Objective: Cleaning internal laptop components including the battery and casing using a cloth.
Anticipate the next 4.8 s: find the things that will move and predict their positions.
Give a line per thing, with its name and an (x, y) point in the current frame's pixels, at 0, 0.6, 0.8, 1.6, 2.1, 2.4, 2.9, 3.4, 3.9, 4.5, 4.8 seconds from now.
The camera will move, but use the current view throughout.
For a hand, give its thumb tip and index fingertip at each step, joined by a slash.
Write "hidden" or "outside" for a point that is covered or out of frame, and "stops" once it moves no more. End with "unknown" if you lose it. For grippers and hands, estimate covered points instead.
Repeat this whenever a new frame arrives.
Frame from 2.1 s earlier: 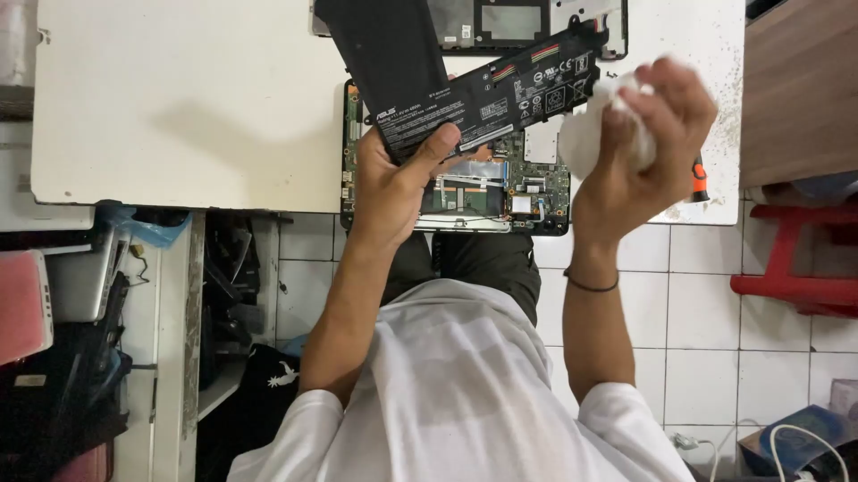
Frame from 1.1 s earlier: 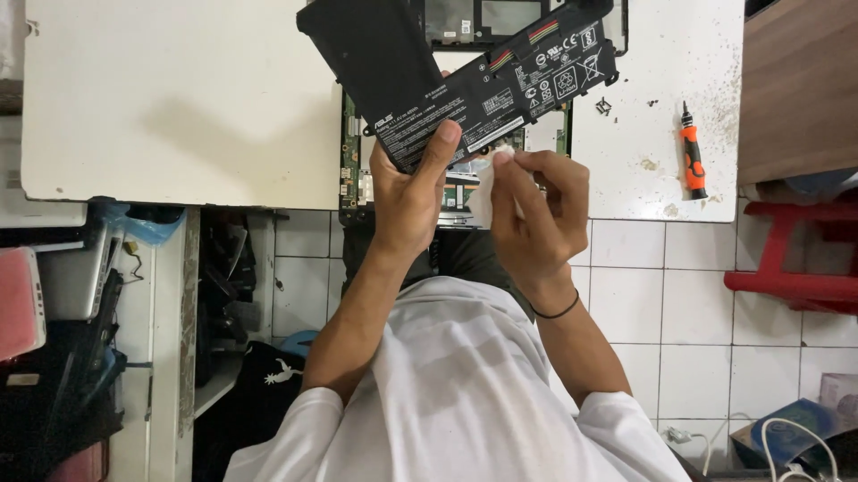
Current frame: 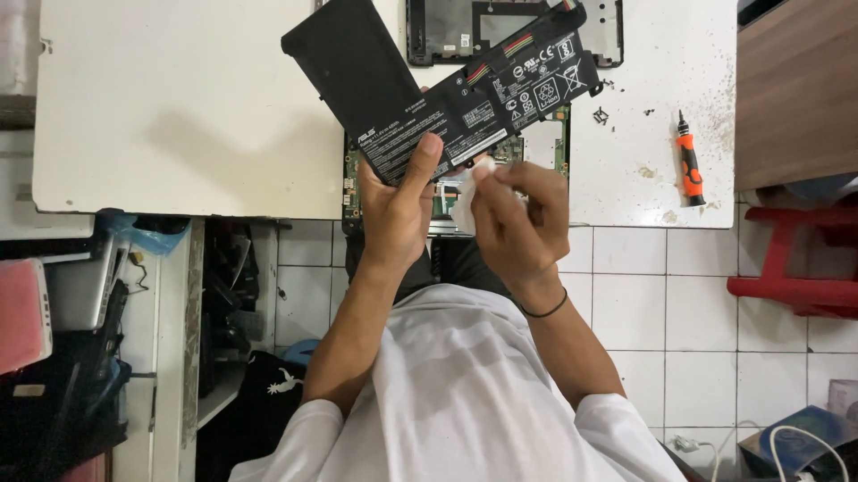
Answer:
black L-shaped laptop battery: (420, 94) (420, 95) (416, 93) (414, 95) (401, 91) (391, 89) (401, 103) (345, 127) (317, 150) (323, 171) (324, 167)
white cleaning cloth: (472, 198) (485, 198) (494, 181) (486, 177) (524, 176) (539, 164) (507, 181) (498, 191) (544, 193) (542, 168) (557, 158)
left hand: (431, 141)/(412, 106) (435, 146)/(409, 101) (435, 142)/(412, 100) (442, 140)/(419, 104) (420, 141)/(398, 103) (410, 135)/(386, 93) (395, 156)/(379, 85) (448, 145)/(433, 93) (437, 164)/(450, 142) (466, 186)/(421, 129) (486, 193)/(428, 130)
right hand: (491, 164)/(476, 166) (491, 166)/(477, 171) (510, 144)/(499, 147) (498, 151)/(487, 145) (541, 137)/(543, 135) (569, 121)/(575, 125) (516, 121)/(521, 117) (505, 140)/(503, 139) (567, 159)/(595, 153) (575, 151)/(550, 149) (579, 148)/(550, 146)

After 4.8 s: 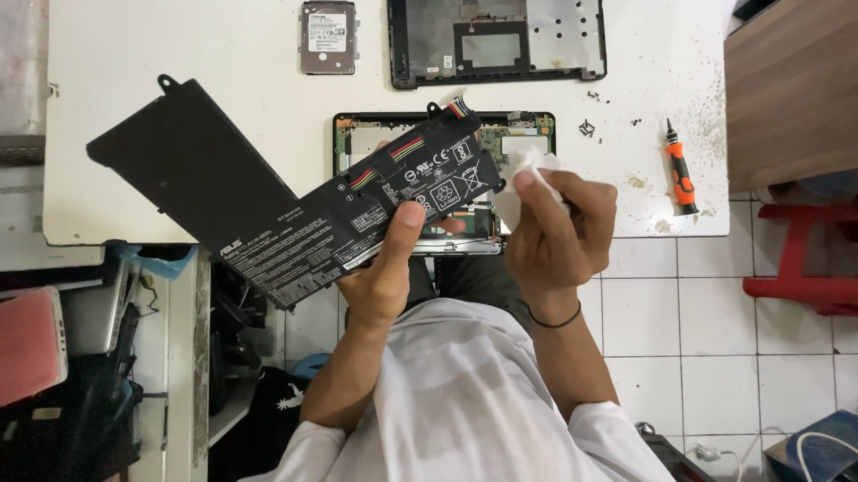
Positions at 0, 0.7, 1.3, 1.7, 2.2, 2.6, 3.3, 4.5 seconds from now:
black L-shaped laptop battery: (295, 204) (331, 161) (328, 156) (330, 143) (312, 89) outside outside outside
white cleaning cloth: (523, 185) (496, 186) (502, 186) (493, 185) (501, 101) (513, 22) (471, 7) (461, 23)
left hand: (458, 220)/(395, 163) (456, 195)/(418, 144) (421, 183)/(412, 144) (416, 171)/(395, 134) (415, 124)/(392, 84) (404, 41)/outside (407, 19)/outside (423, 41)/outside
right hand: (545, 174)/(514, 174) (525, 166)/(497, 162) (518, 167)/(501, 166) (502, 175)/(486, 176) (504, 102)/(487, 99) (510, 27)/(501, 15) (478, 9)/outside (472, 19)/(459, 13)

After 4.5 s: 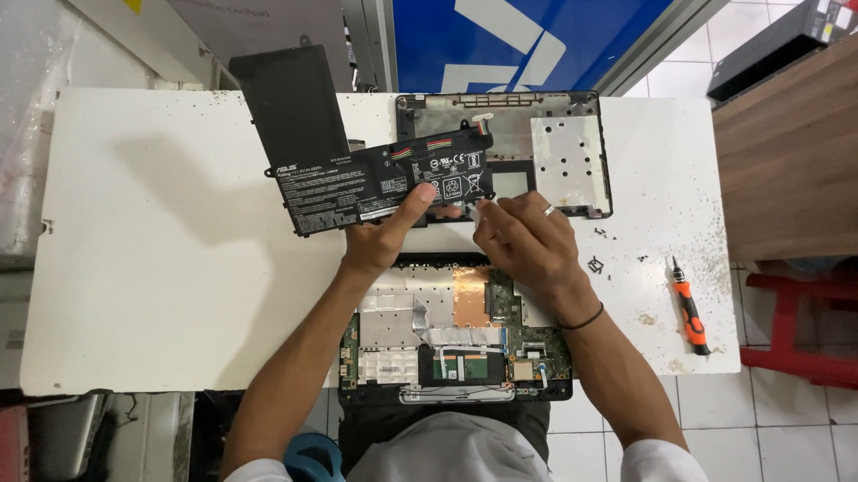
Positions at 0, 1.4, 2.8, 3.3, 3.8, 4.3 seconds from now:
black L-shaped laptop battery: (349, 158) (367, 158) (414, 146) (388, 163) (384, 163) (397, 173)
white cleaning cloth: (480, 214) (511, 222) (504, 253) (455, 274) (513, 202) (475, 219)
left hand: (437, 206)/(415, 160) (448, 214)/(442, 175) (341, 193)/(427, 156) (436, 192)/(430, 169) (428, 200)/(421, 171) (444, 213)/(443, 196)
right hand: (491, 208)/(479, 208) (521, 204)/(512, 202) (499, 186)/(493, 189) (447, 230)/(453, 230) (534, 194)/(549, 179) (484, 202)/(479, 197)

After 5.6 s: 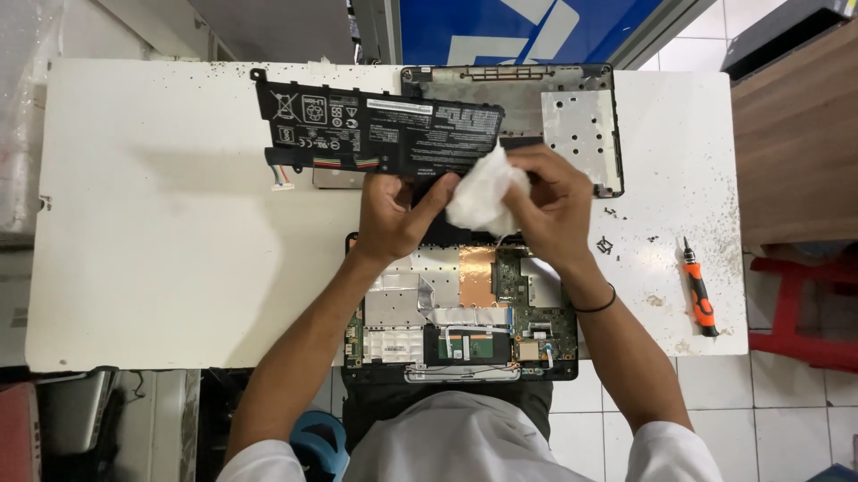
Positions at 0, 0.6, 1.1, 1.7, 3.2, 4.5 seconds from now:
black L-shaped laptop battery: (402, 141) (399, 137) (403, 137) (412, 141) (441, 188) (443, 141)
white cleaning cloth: (485, 194) (487, 189) (508, 175) (516, 163) (536, 198) (593, 172)
left hand: (457, 181)/(456, 166) (446, 179)/(443, 174) (435, 181)/(434, 173) (446, 185)/(442, 186) (426, 171)/(433, 223) (350, 127)/(453, 153)
right hand: (499, 180)/(497, 170) (496, 179)/(471, 186) (509, 178)/(494, 183) (533, 166)/(506, 154) (521, 172)/(514, 157) (644, 132)/(644, 129)

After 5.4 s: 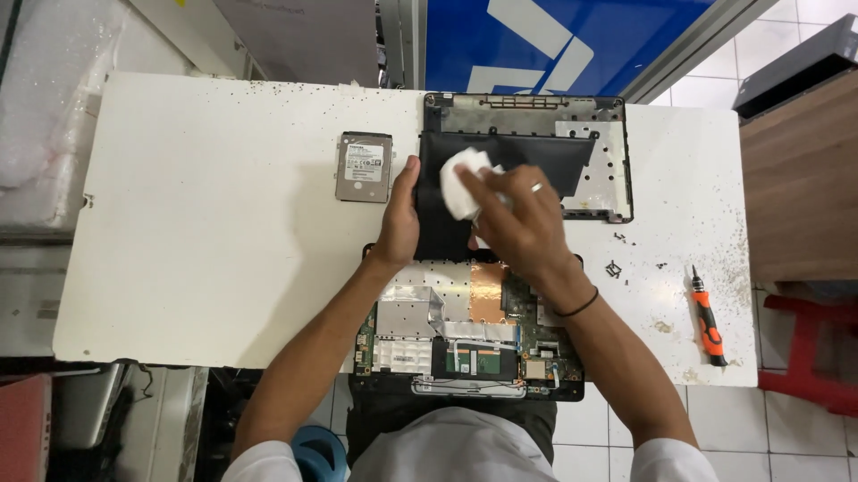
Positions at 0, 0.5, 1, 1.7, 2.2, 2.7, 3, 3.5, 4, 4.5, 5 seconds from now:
black L-shaped laptop battery: (489, 169) (473, 165) (488, 175) (434, 145) (427, 137) (468, 155) (429, 139) (464, 163) (477, 171) (483, 189) (482, 184)
white cleaning cloth: (465, 182) (436, 221) (426, 221) (422, 249) (411, 236) (439, 211) (415, 247) (436, 232) (456, 219) (469, 200) (474, 203)
left hand: (395, 171)/(428, 170) (367, 169)/(400, 155) (384, 159)/(427, 159) (352, 139)/(438, 149) (344, 146)/(431, 144) (389, 168)/(395, 144) (358, 157)/(403, 143) (396, 161)/(405, 134) (402, 180)/(412, 158) (410, 184)/(427, 170) (418, 167)/(445, 155)
right hand: (481, 184)/(460, 177) (447, 228)/(422, 221) (447, 226)/(418, 219) (435, 251)/(412, 247) (419, 259)/(403, 229) (448, 219)/(436, 205) (426, 249)/(409, 238) (441, 242)/(426, 229) (472, 223)/(446, 212) (480, 206)/(468, 190) (478, 211)/(471, 190)

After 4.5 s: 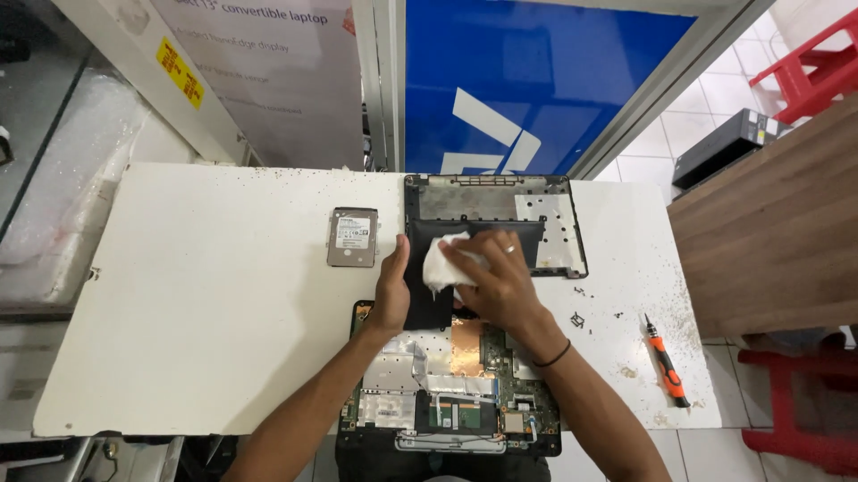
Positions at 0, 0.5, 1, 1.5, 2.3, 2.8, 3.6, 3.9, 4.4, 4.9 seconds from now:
black L-shaped laptop battery: (459, 254) (457, 249) (456, 253) (453, 240) (434, 246) (430, 231) (429, 229) (445, 236) (445, 237) (427, 234)
white cleaning cloth: (445, 262) (450, 265) (420, 296) (408, 286) (458, 228) (395, 305) (401, 277) (415, 253) (422, 243) (408, 310)
left hand: (395, 251)/(410, 240) (402, 237)/(425, 227) (390, 239)/(418, 230) (371, 235)/(399, 225) (386, 228)/(442, 230) (340, 229)/(395, 209) (360, 223)/(403, 212) (383, 230)/(413, 221) (382, 230)/(409, 213) (363, 217)/(417, 224)
right hand: (455, 267)/(445, 254) (454, 271)/(447, 254) (430, 306)/(407, 291) (408, 303)/(394, 279) (467, 237)/(461, 218) (410, 316)/(389, 310) (405, 288)/(394, 279) (425, 265)/(410, 256) (435, 254)/(419, 243) (417, 317)/(399, 307)

